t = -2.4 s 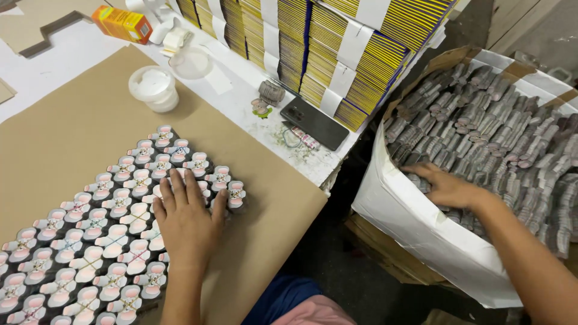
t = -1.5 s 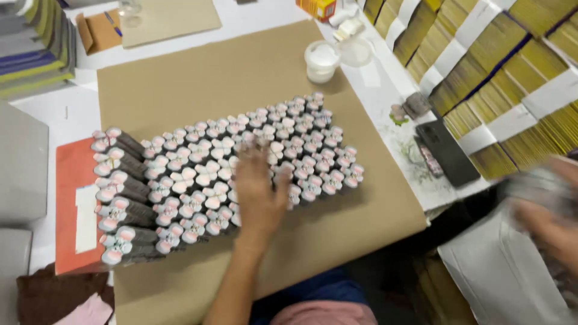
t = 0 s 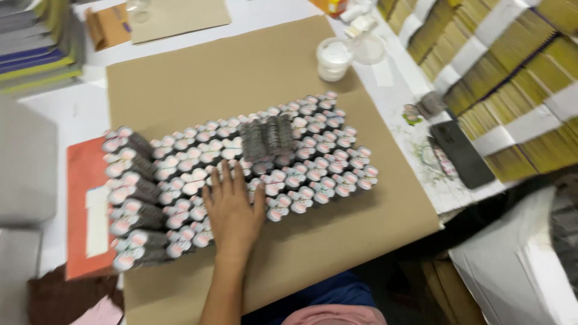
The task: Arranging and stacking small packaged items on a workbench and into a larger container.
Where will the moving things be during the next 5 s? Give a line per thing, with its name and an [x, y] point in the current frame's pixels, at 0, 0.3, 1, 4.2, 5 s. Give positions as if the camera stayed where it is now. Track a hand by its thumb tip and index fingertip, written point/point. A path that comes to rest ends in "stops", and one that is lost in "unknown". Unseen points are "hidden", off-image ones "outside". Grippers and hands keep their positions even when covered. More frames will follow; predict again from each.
grey bundle of mouse cutouts: hidden hidden outside [301, 124] [301, 124]
grey bundle of mouse cutouts: hidden hidden hidden [577, 318] outside
left hand: [262, 185]/[235, 163] [247, 183]/[224, 165] [249, 182]/[248, 170] unknown

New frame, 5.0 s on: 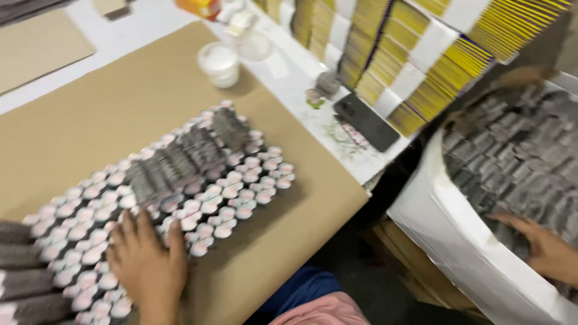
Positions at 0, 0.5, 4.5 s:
grey bundle of mouse cutouts: [511, 237] [414, 148] [195, 156]
left hand: [172, 227]/[135, 213] [172, 233]/[131, 223] [212, 262]/[180, 237]
right hand: [511, 263]/[498, 216] [411, 190]/[388, 146] unknown

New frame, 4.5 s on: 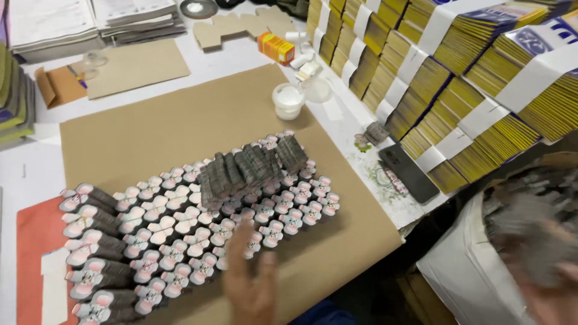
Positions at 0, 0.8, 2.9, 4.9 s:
grey bundle of mouse cutouts: [291, 153] [277, 150] [290, 157] hidden
grey bundle of mouse cutouts: hidden [199, 239] [229, 175] hidden
left hand: [264, 254]/[244, 225] [227, 253]/[177, 218] [331, 249]/[342, 227] [320, 228]/[314, 192]

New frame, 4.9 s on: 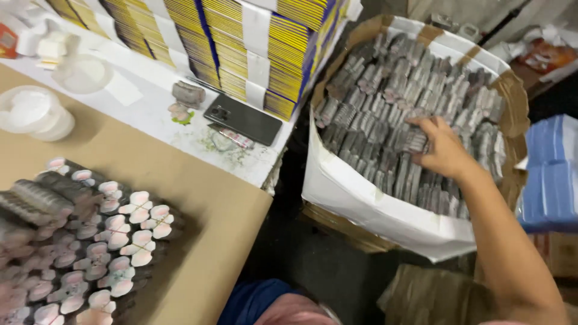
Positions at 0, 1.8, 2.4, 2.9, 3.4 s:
grey bundle of mouse cutouts: [414, 140] outside outside outside outside
grey bundle of mouse cutouts: hidden hidden hidden [219, 155] [233, 209]
left hand: [90, 310]/[97, 239] outside outside outside [255, 234]/[216, 211]

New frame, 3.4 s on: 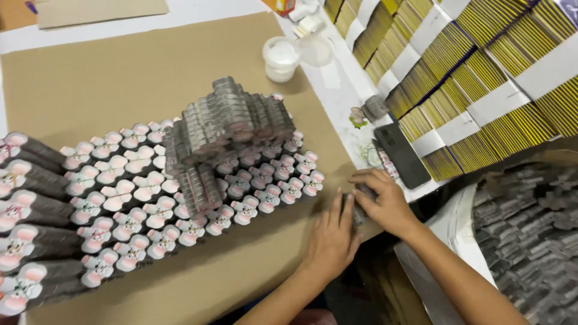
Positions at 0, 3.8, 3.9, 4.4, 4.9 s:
grey bundle of mouse cutouts: [359, 204] [227, 178] [225, 184] [214, 190] [208, 203]
grey bundle of mouse cutouts: hidden hidden [397, 213] [326, 194] [330, 186]
left hand: [360, 236]/[348, 196] [277, 212]/[282, 176] [267, 212]/[269, 182] [244, 215]/[253, 189] [283, 207]/[290, 175]

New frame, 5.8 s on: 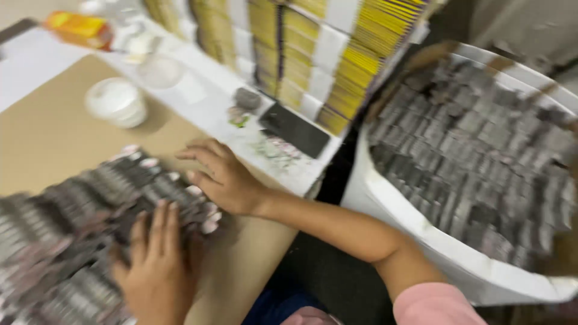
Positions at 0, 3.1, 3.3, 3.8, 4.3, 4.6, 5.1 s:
grey bundle of mouse cutouts: hidden hidden [114, 278] [77, 276] stops
left hand: [194, 231]/[173, 205] outside [96, 322]/outside [114, 298]/[24, 317] unknown

